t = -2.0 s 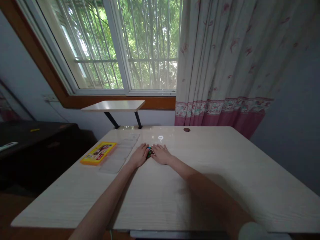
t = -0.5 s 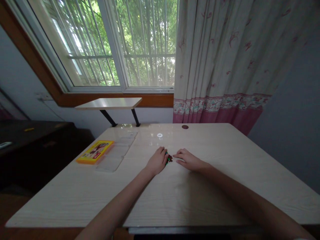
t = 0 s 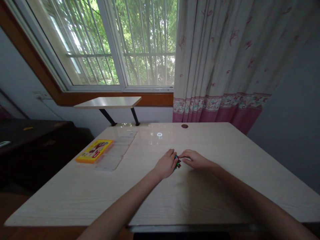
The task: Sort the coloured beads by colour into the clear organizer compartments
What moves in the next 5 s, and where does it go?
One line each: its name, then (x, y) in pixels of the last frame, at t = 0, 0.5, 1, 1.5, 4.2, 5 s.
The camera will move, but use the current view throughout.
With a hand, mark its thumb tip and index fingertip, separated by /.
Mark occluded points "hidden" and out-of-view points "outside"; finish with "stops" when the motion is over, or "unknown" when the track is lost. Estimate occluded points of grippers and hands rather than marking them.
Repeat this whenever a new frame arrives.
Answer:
yellow hinged plastic case: (94, 151) (94, 151) (94, 151) (94, 151) (99, 133) (165, 135)
left hand: (177, 159)/(178, 154) (182, 163)/(183, 153) (174, 171)/(173, 154) (178, 170)/(179, 156) (99, 134)/(87, 135) (161, 136)/(157, 136)
right hand: (182, 160)/(178, 159) (190, 159)/(186, 158) (182, 159)/(177, 154) (183, 162)/(178, 158) (186, 160)/(181, 157) (173, 139)/(174, 134)

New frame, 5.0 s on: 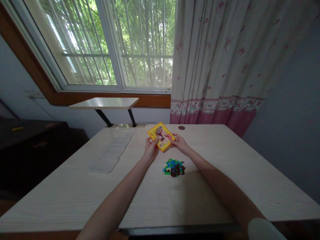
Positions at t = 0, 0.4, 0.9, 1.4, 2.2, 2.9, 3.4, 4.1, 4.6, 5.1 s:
yellow hinged plastic case: (162, 137) (161, 140) (161, 143) (159, 144) (159, 145) (159, 142) (160, 140) (158, 143) stops
clear hinged plastic box: (103, 165) (103, 165) (103, 165) (103, 165) (103, 165) (103, 165) (103, 165) (103, 165) (103, 165) (129, 159)
left hand: (158, 137)/(154, 137) (155, 139)/(150, 135) (158, 151)/(154, 139) (156, 152)/(153, 141) (155, 152)/(153, 142) (155, 153)/(153, 143) (155, 152)/(152, 142) (153, 155)/(149, 145) (126, 153)/(113, 140) unknown
right hand: (170, 141)/(171, 135) (171, 143)/(173, 133) (169, 152)/(170, 137) (168, 153)/(169, 139) (168, 154)/(167, 143) (169, 135)/(168, 131) (169, 126)/(169, 124) (167, 132)/(167, 129) (181, 138)/(179, 135) (187, 143)/(184, 140)

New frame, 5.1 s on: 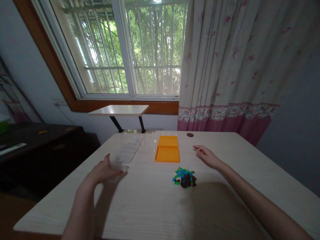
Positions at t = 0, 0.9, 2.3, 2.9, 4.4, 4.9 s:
clear hinged plastic box: (138, 166) (184, 157) (179, 157) (183, 161) (188, 154) (182, 154)
right hand: (196, 151)/(193, 147) (189, 165)/(191, 149) (189, 163)/(183, 154) (197, 151)/(192, 152) (196, 163)/(194, 152) (188, 164)/(188, 153)

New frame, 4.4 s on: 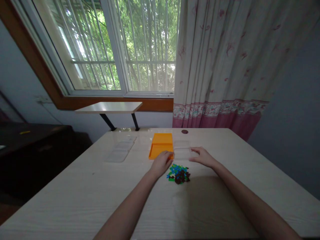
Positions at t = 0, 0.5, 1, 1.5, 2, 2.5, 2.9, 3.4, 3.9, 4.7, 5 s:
yellow hinged plastic case: (162, 145) (155, 146) (152, 146) stops
clear hinged plastic box: (182, 151) (176, 151) (173, 150) stops
clear hinged plastic box: (116, 156) (116, 156) (116, 156) (116, 156) (118, 155) (171, 152) (178, 153) (179, 154) (176, 157) (175, 156) (179, 158)
left hand: (172, 161)/(175, 155) (167, 159)/(170, 159) (165, 159)/(166, 160) (153, 148)/(153, 144) (126, 152)/(110, 147) (168, 149)/(160, 137) (179, 153)/(171, 141) (177, 157)/(176, 150) (181, 163)/(174, 149) (180, 163)/(174, 149) (176, 161)/(176, 151)
right hand: (191, 160)/(189, 149) (182, 161)/(183, 149) (180, 160)/(181, 150) (182, 160)/(183, 149) (189, 154)/(187, 148) (183, 161)/(183, 147) (183, 162)/(187, 145) (183, 159)/(184, 147) (183, 165)/(178, 153) (182, 163)/(177, 153) (192, 149)/(187, 149)

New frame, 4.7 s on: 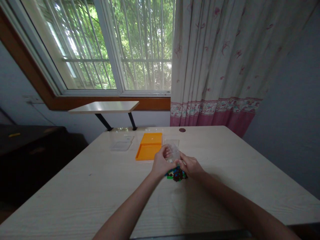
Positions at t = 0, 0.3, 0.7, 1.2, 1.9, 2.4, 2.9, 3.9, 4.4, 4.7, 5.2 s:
clear hinged plastic box: (173, 155) (177, 156) (176, 161) (173, 152) (191, 147) (188, 148) (186, 149) stops
clear hinged plastic box: (121, 146) (121, 146) (121, 146) (121, 146) (121, 146) (121, 146) (121, 146) (121, 146) (169, 146) (180, 151) (179, 152)
left hand: (177, 161)/(172, 148) (174, 159)/(173, 149) (169, 163)/(173, 148) (172, 159)/(167, 146) (162, 161)/(164, 154) (162, 158)/(164, 157) (160, 158)/(162, 158) (130, 147)/(119, 144) (168, 145)/(164, 139) (183, 160)/(176, 144) (175, 159)/(173, 148)
right hand: (180, 161)/(175, 152) (189, 147)/(184, 147) (186, 148)/(183, 150) (189, 150)/(183, 146) (198, 155)/(196, 145) (195, 158)/(194, 148) (193, 158)/(192, 148) (196, 148)/(196, 150) (182, 158)/(184, 142) (179, 161)/(186, 145) (183, 159)/(183, 148)

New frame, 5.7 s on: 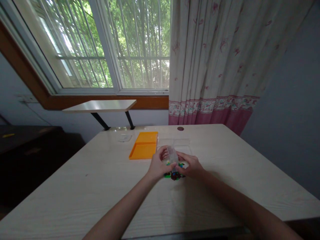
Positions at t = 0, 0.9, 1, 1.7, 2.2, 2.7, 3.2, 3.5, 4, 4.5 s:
clear hinged plastic box: (172, 157) (171, 153) (173, 155) (172, 150) (178, 148) (201, 146) (199, 146) (199, 146) (198, 146) (196, 146)
left hand: (176, 164)/(171, 149) (173, 161)/(169, 148) (170, 159)/(169, 147) (164, 154)/(162, 142) (168, 161)/(166, 144) (155, 157)/(158, 155) (155, 157)/(158, 156) (155, 158)/(157, 156) (154, 157)/(156, 158) (150, 150)/(149, 148)
right hand: (176, 166)/(173, 152) (180, 159)/(174, 150) (184, 152)/(178, 146) (188, 145)/(182, 144) (188, 155)/(186, 142) (208, 152)/(205, 143) (207, 156)/(204, 144) (207, 156)/(204, 144) (205, 156)/(203, 144) (203, 154)/(203, 141)

